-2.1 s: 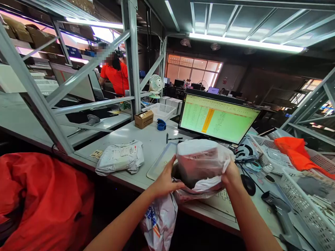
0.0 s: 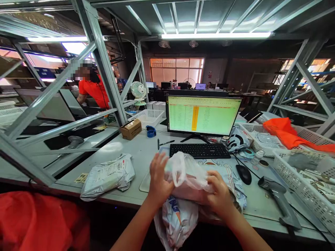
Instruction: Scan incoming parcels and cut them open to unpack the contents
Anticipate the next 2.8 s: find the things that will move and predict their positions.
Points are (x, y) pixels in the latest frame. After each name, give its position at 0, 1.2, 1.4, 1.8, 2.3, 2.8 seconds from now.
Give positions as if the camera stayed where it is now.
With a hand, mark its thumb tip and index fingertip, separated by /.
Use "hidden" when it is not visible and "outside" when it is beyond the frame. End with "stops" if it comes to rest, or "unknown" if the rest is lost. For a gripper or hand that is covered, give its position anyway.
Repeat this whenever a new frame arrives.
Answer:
translucent plastic bag: (187, 178) (193, 183) (193, 183) (194, 194) (190, 197) (193, 173)
light blue product box: hidden hidden hidden (193, 185) (188, 185) (190, 174)
left hand: (176, 172)/(166, 159) (176, 178)/(171, 165) (178, 183)/(178, 172) (172, 193)/(174, 179) (172, 201)/(176, 187) (169, 176)/(167, 160)
right hand: (209, 190)/(206, 186) (209, 193)/(196, 179) (212, 194)/(206, 179) (223, 192)/(220, 196) (224, 195)/(219, 193) (211, 171)/(206, 169)

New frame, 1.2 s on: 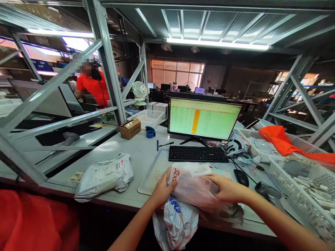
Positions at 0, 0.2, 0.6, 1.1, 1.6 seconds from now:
translucent plastic bag: (194, 185) (194, 186) (195, 197) (191, 200) (195, 175)
light blue product box: hidden hidden (194, 187) (189, 187) (192, 176)
left hand: (177, 180)/(171, 167) (179, 185)/(178, 174) (172, 195)/(175, 181) (173, 203)/(176, 189) (172, 177)/(169, 162)
right hand: (211, 196)/(197, 181) (212, 197)/(207, 182) (224, 195)/(220, 200) (224, 199)/(219, 196) (213, 174)/(208, 172)

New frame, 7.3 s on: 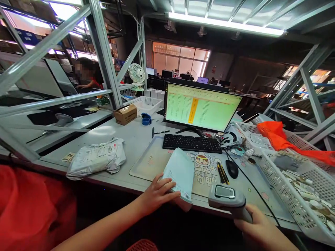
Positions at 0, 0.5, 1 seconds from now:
light blue product box: (179, 176) (175, 175) (165, 172)
gray barcode scanner: (230, 201) (232, 205) (251, 186)
left hand: (171, 194)/(179, 193) (160, 191)/(170, 196) (150, 187)/(149, 177)
right hand: (236, 220)/(229, 209) (242, 231)/(227, 211) (249, 185)/(252, 186)

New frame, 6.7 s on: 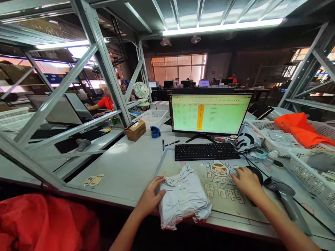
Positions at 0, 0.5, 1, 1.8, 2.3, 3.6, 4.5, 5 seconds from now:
gray mailer with white label: (183, 197) (196, 205) (200, 202) (203, 204) (202, 201) (202, 203) (205, 205) (209, 209)
yellow and black utility knife: hidden (245, 182) (223, 223) (214, 217) (214, 215) (214, 208) (249, 188) (249, 188)
left hand: (164, 190)/(166, 180) (179, 198)/(174, 202) (186, 197)/(184, 199) (190, 207)/(186, 204) (188, 203)/(191, 205) (195, 205)/(194, 213) (204, 210)/(202, 209) unknown
right hand: (231, 174)/(234, 171) (248, 188)/(252, 187) (231, 234)/(224, 216) (221, 227)/(213, 209) (217, 225)/(212, 207) (219, 211)/(211, 202) (221, 197)/(218, 189) unknown

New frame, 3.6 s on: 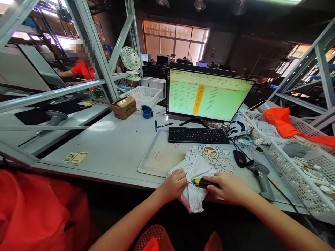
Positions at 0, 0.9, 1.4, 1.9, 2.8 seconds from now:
gray mailer with white label: (195, 180) (197, 181) (202, 184) (210, 189) (203, 190)
yellow and black utility knife: (205, 183) (238, 168) stops
light blue Sbeauty package: hidden hidden hidden (200, 200) (197, 219)
left hand: (188, 182)/(187, 188) (197, 185)/(195, 184) unknown
right hand: (210, 186)/(203, 179) (212, 175)/(209, 168) unknown

